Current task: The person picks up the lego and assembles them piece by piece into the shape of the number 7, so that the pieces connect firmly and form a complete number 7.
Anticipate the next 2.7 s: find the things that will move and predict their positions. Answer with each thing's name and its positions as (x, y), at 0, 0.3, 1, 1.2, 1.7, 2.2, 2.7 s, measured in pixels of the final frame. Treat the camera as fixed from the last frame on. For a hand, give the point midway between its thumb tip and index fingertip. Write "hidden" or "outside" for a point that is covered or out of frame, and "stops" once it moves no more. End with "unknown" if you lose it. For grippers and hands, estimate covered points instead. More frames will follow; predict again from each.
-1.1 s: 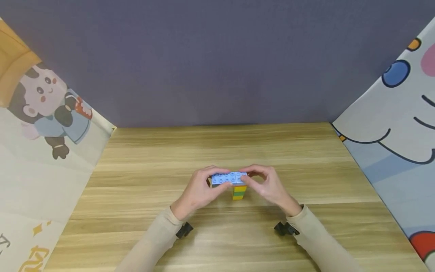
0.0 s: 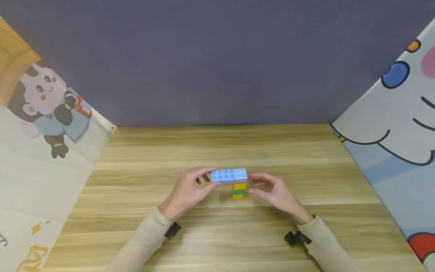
lego number 7 assembly: (235, 182) (235, 181) (232, 174) (232, 168) (233, 161) stops
left hand: (221, 179) (221, 179) (216, 166) (215, 159) (216, 152) stops
right hand: (252, 185) (247, 189) (241, 182) (241, 178) (241, 170) (239, 169) (240, 164)

